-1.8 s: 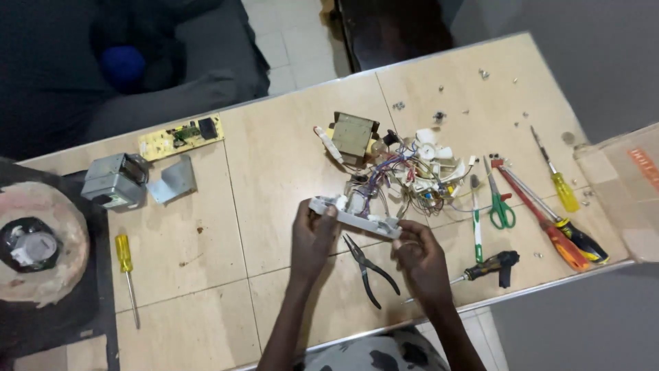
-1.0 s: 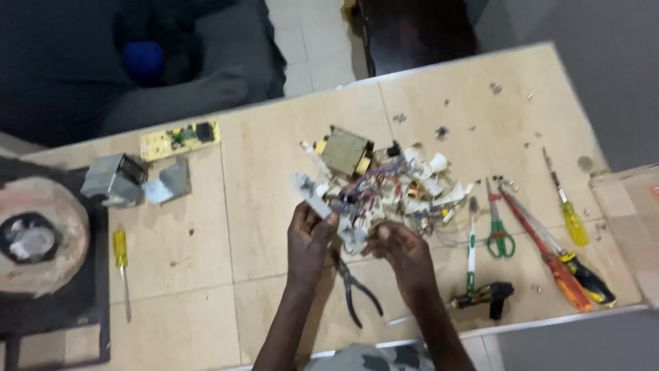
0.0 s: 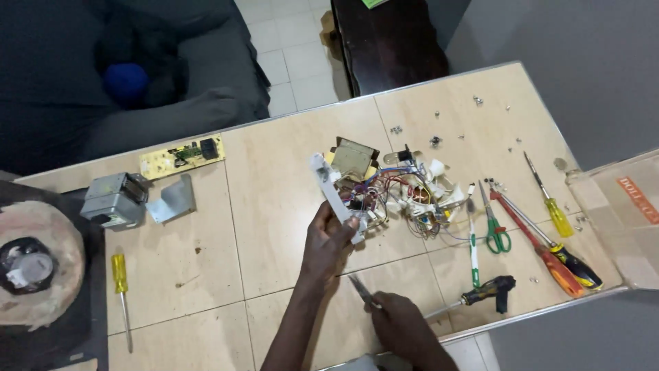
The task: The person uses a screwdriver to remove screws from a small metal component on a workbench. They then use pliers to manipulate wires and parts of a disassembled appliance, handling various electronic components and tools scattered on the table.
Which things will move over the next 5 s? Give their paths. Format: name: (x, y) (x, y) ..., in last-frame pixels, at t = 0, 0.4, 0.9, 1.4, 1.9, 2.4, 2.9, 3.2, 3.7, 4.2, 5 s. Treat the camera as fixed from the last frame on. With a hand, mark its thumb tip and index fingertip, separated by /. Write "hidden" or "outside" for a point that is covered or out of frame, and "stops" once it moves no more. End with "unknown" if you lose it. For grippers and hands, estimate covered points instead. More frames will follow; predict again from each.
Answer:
white plastic switch bracket with attached wiring: (337, 198) (343, 192) (345, 191) (349, 193) (346, 191) (345, 193) (351, 212) (349, 212) (346, 211) (347, 208) (352, 208)
black needle-nose pliers: (370, 300) (395, 271) (396, 263) (392, 260) (398, 262) (409, 259) (434, 236) (433, 229) (426, 254) (407, 265) (398, 258)
left hand: (357, 219)/(349, 197) (362, 209)/(352, 196) (368, 203)/(352, 202) (370, 203)/(354, 202) (368, 203)/(356, 201) (369, 203)/(358, 202) (378, 219)/(366, 213) (375, 222)/(363, 215) (374, 225)/(359, 206) (378, 230)/(360, 216) (375, 232)/(361, 213)
right hand: (378, 315)/(370, 310) (395, 285)/(382, 273) (393, 276)/(386, 253) (386, 268)/(387, 284) (390, 269)/(389, 272) (406, 266)/(389, 254) (402, 236)/(412, 237) (395, 237)/(408, 239) (420, 265)/(407, 260) (405, 279)/(408, 288) (408, 278)/(405, 279)

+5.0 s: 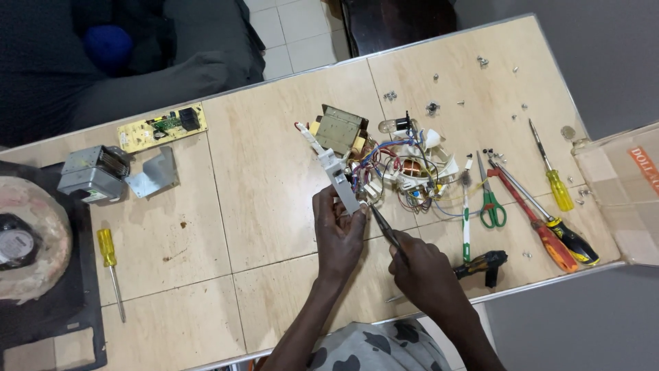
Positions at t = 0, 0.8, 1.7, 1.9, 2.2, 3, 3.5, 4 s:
white plastic switch bracket with attached wiring: (339, 182) (349, 184) (355, 184) (353, 184) (357, 183) stops
right hand: (397, 254)/(395, 255) (372, 241)/(383, 255) (369, 240)/(381, 255) (372, 238)/(376, 248) (365, 239)/(377, 255) (370, 238)/(375, 248) stops

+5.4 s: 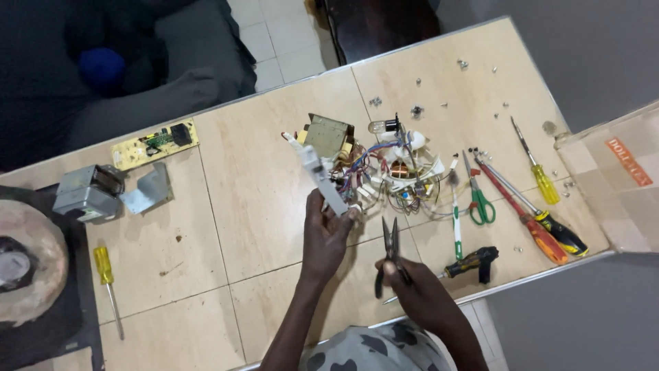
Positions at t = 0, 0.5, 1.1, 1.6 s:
white plastic switch bracket with attached wiring: (326, 182) (320, 189) (313, 191) (312, 200)
left hand: (353, 207)/(340, 186) (326, 202)/(331, 193) (323, 213)/(325, 186) (323, 219)/(322, 190)

